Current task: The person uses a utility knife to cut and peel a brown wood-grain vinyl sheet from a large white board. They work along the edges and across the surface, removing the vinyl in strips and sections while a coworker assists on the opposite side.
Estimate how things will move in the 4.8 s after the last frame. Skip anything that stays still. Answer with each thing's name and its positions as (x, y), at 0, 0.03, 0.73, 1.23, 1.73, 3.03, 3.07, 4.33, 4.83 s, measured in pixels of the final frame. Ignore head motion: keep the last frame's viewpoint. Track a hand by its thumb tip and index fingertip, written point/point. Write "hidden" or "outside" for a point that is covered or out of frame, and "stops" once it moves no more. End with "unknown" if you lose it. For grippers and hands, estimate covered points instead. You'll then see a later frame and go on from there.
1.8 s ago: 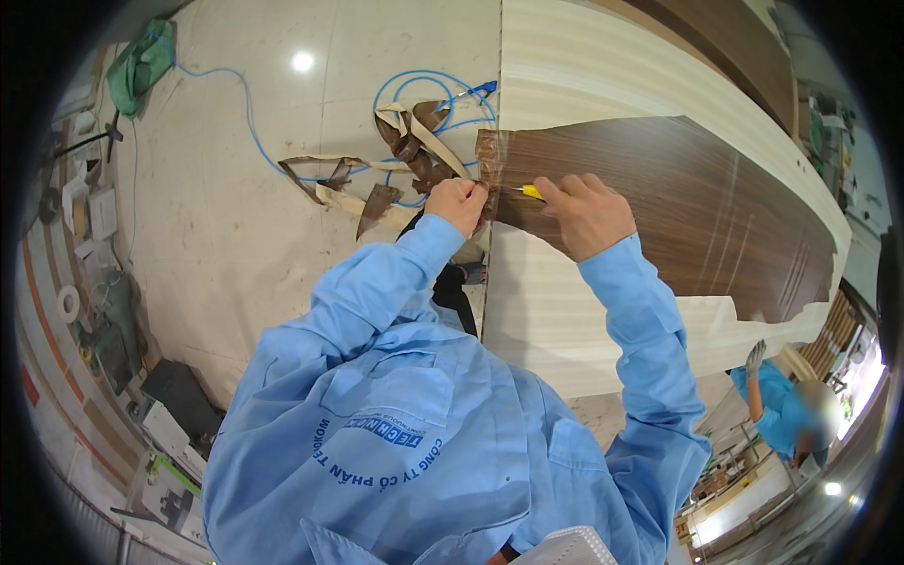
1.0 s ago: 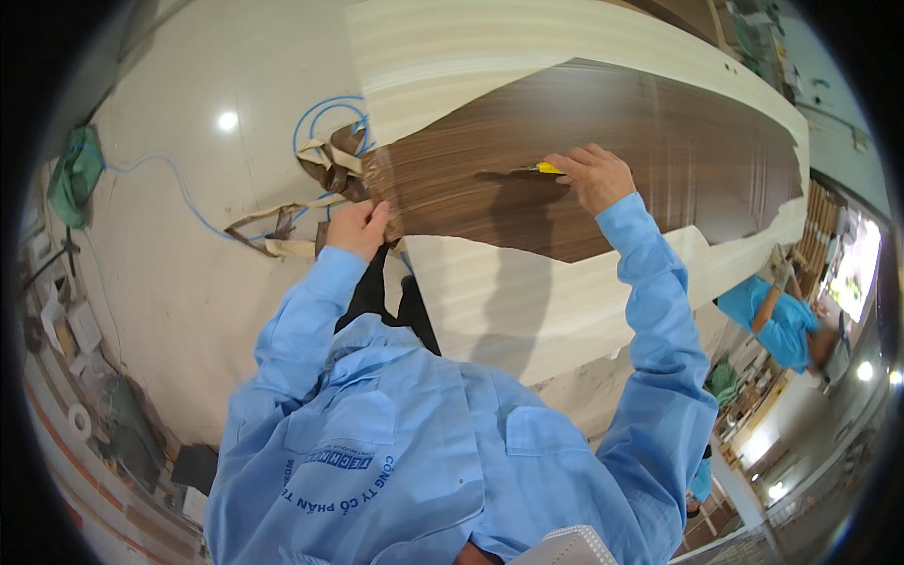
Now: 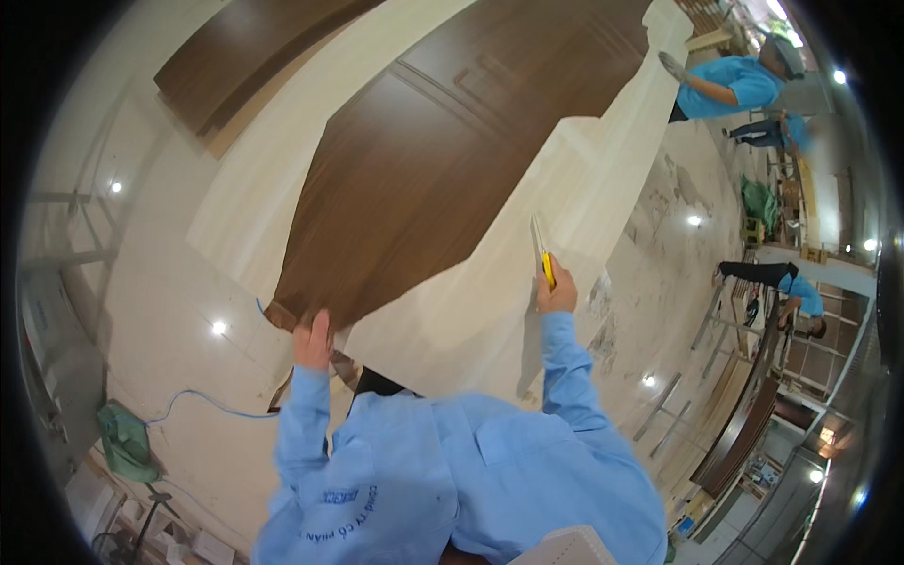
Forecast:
brown wood-grain vinyl strip: (370, 278) (371, 280) (424, 233) (417, 226) (402, 223) (425, 318) (401, 326) hidden hidden
left hand: (320, 308)/(329, 326) (325, 302)/(332, 318) (435, 176)/(417, 201) (422, 220)/(412, 235) (345, 155)/(324, 138) (316, 240)/(306, 208) (308, 247)/(298, 215) (312, 209)/(310, 235) (321, 191)/(316, 220)
right hand: (543, 272)/(553, 252) (543, 274)/(554, 256) (542, 283)/(540, 275) (393, 278)/(405, 227) (418, 199)/(399, 215) (567, 303)/(542, 324) (529, 301)/(505, 325) (538, 283)/(552, 275) (532, 277)/(532, 270)

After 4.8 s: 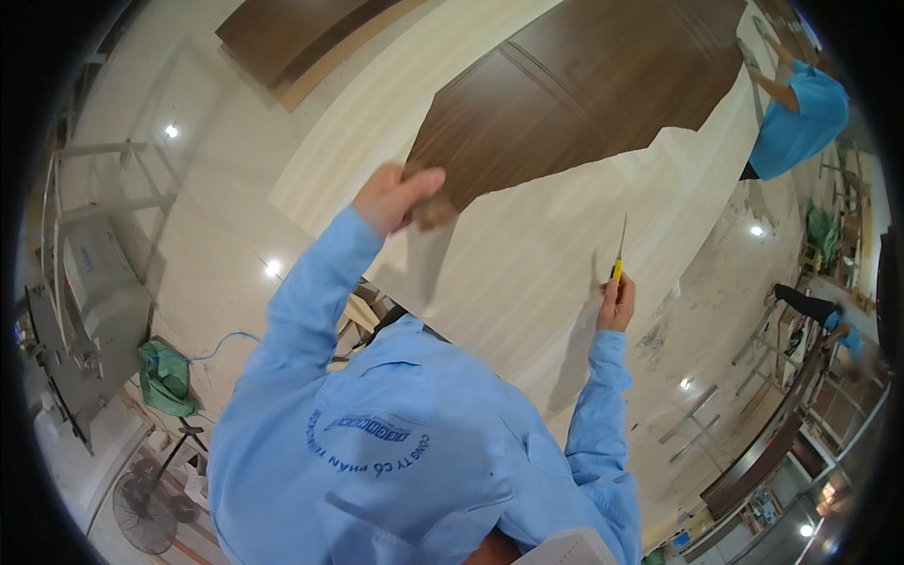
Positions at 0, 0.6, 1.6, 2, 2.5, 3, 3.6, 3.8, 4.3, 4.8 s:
yellow utility knife: (617, 271) (568, 160) (556, 153) (526, 190) (493, 221) (518, 294) (492, 292) (470, 282) (535, 268) (616, 240)
long brown wood-grain vinyl strip: (434, 210) (376, 235) (417, 222) (421, 220) (436, 211) (459, 242) (442, 151) (440, 117) (484, 95) (484, 95)
left hand: (440, 177)/(429, 204) (351, 226)/(362, 226) (385, 239)/(386, 230) (390, 229)/(393, 217) (400, 228)/(402, 219) (424, 239)/(440, 231) (437, 122)/(437, 139) (437, 92)/(436, 109) (386, 80)/(393, 58) (366, 107)/(382, 63)
right hand: (616, 280)/(616, 272) (564, 161)/(564, 151) (531, 156)/(558, 134) (501, 199)/(523, 170) (459, 257)/(480, 223) (491, 287)/(518, 275) (504, 272)/(516, 268) (486, 262)/(498, 259) (521, 247)/(536, 249) (596, 216)/(623, 238)

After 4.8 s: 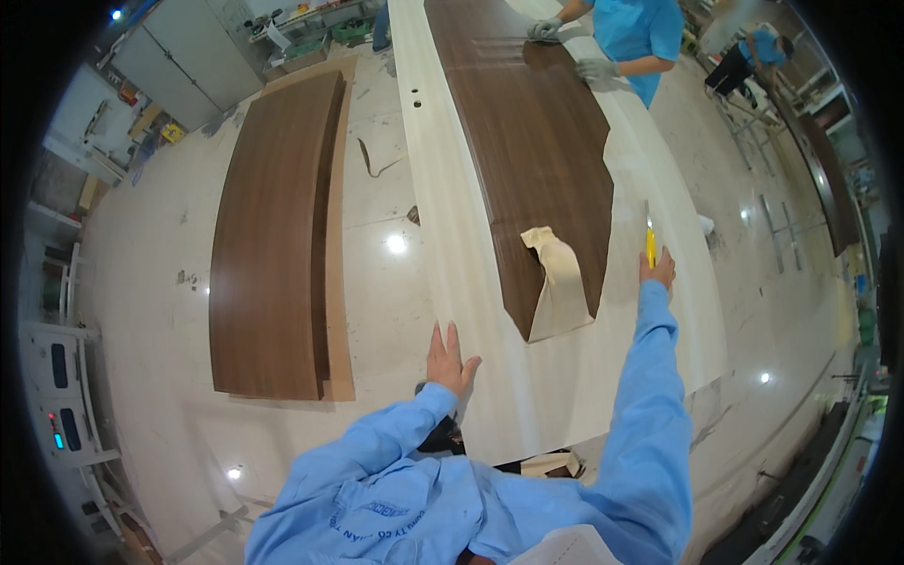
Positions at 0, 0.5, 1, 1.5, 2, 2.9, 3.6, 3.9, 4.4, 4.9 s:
yellow utility knife: (651, 243) outside stops
long brown wood-grain vinyl strip: (558, 282) (569, 281) (591, 292) (585, 327) (587, 356) (539, 342) (509, 205) (471, 54) (530, 90) (568, 247)
left hand: (478, 360)/(451, 323) (472, 321)/(477, 284) (454, 333)/(484, 299) (445, 244)/(469, 227) (484, 116)/(499, 106) (449, 169)/(454, 167) (439, 193)/(445, 187) (447, 183)/(459, 182) (524, 131)/(527, 137) (471, 139)/(478, 140)
right hand: (643, 255)/(665, 246) (575, 306)/(587, 310) (616, 330)/(606, 334) (607, 372)/(633, 377) (598, 386)/(599, 385) (554, 419)/(544, 385) (528, 255)/(497, 235) (458, 70)/(437, 80) (495, 166)/(543, 175) (516, 245)/(518, 243)

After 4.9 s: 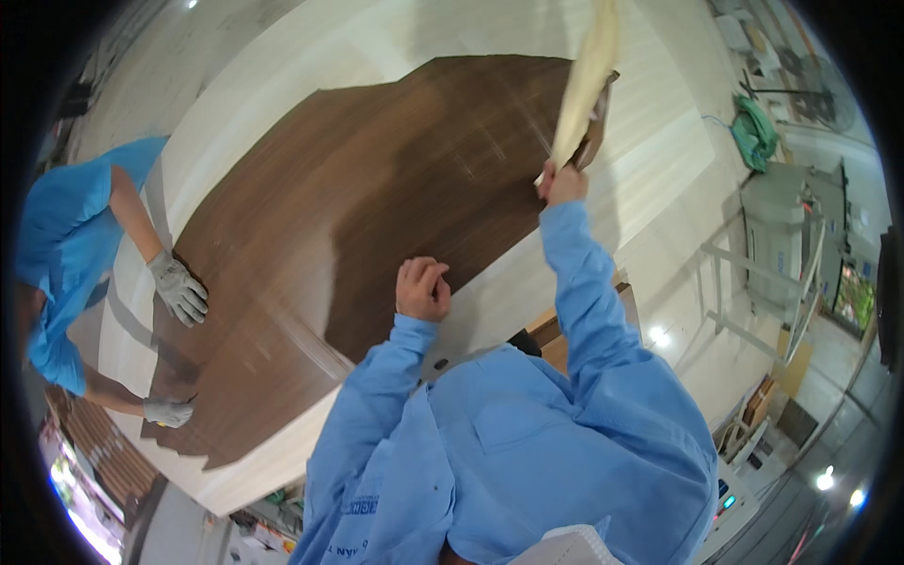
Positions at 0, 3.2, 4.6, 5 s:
long brown wood-grain vinyl strip: (582, 106) (209, 506) (458, 341) (491, 364)
right hand: (556, 163)/(547, 161) (148, 456)/(161, 456) (482, 405)/(484, 399) (482, 430)/(479, 432)

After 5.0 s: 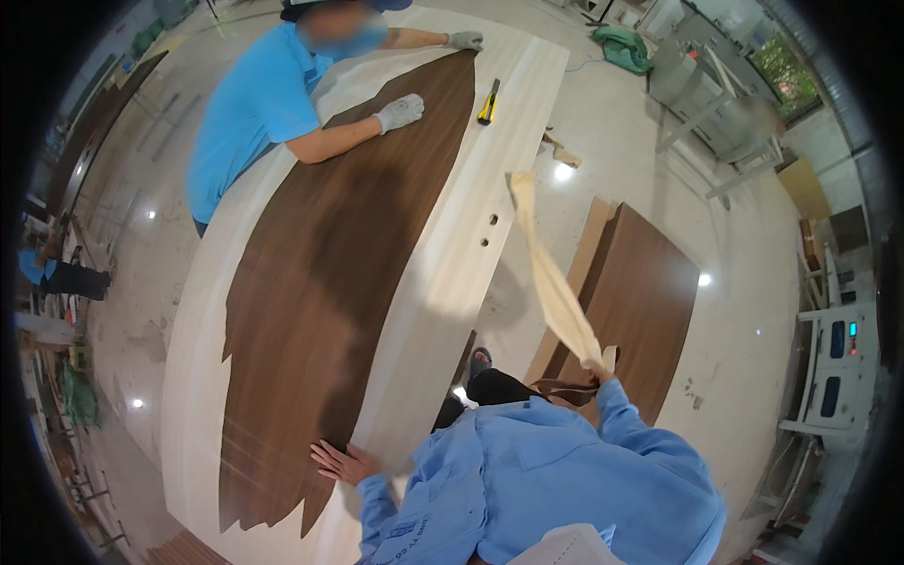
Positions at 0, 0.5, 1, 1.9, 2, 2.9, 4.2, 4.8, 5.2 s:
yellow utility knife: (489, 103) (489, 103) (489, 103) (522, 93) (521, 91) (524, 59) (524, 70) (528, 90) (523, 84)
long brown wood-grain vinyl strip: (557, 297) (604, 225) (568, 124) hidden hidden hidden hidden hidden hidden
tapered brown wood-grain vinyl strip: hidden hidden hidden hidden hidden (458, 91) (422, 105) (443, 135) (450, 137)
left hand: (347, 440)/(320, 438) (464, 271)/(446, 251) (459, 266)/(440, 248) (475, 180)/(471, 170) (476, 175)/(473, 167) (460, 67)/(462, 73) (333, 86)/(343, 89) (442, 144)/(412, 137) (448, 137)/(432, 133)
right hand: (592, 363)/(591, 368) (634, 264)/(628, 271) (559, 135)/(573, 133) (510, 94)/(509, 100) (510, 92)/(510, 97) (512, 63)/(515, 63) (518, 63)/(519, 63) (519, 90)/(524, 80) (517, 86)/(520, 75)

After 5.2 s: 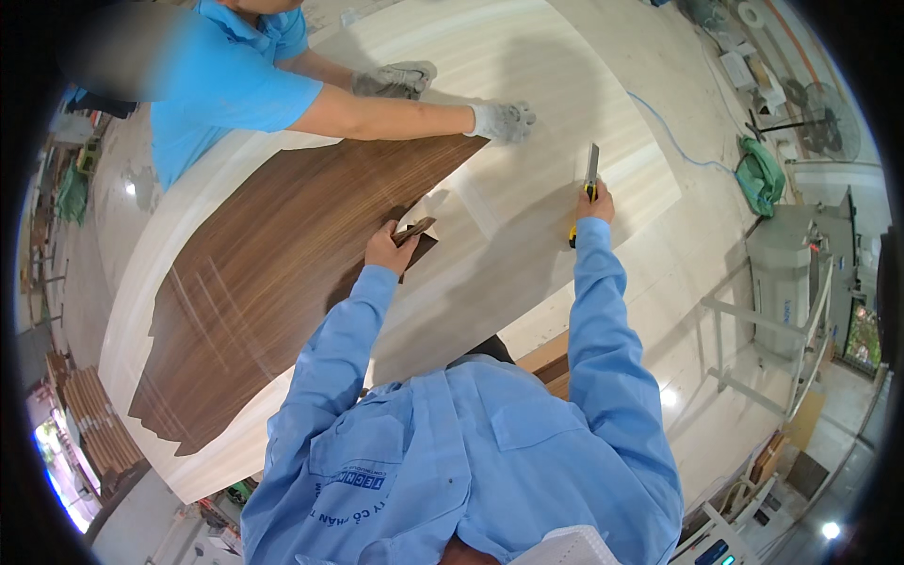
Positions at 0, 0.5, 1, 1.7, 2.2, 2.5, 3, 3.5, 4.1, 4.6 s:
yellow utility knife: (586, 198) (593, 207) (593, 207) (593, 207) (593, 207) (593, 207) (593, 207) (591, 207) (604, 213) (592, 210)
tapered brown wood-grain vinyl strip: (418, 237) (423, 230) (142, 512) (347, 335) (549, 297) (601, 285) hidden hidden hidden hidden
left hand: (413, 239)/(401, 219) (419, 228)/(425, 226) (180, 493)/(168, 473) (388, 335)/(389, 320) (427, 319)/(431, 309) (385, 300)/(388, 295) (379, 298)/(384, 295) (375, 293)/(382, 292) stops
right hand: (580, 191)/(597, 177) (491, 232)/(490, 223) (502, 222)/(500, 214) (413, 345)/(408, 309) (640, 316)/(638, 315) (653, 296)/(649, 301) (631, 236)/(642, 234) (582, 201)/(604, 199) (606, 199)/(594, 199) (582, 203)/(584, 184)

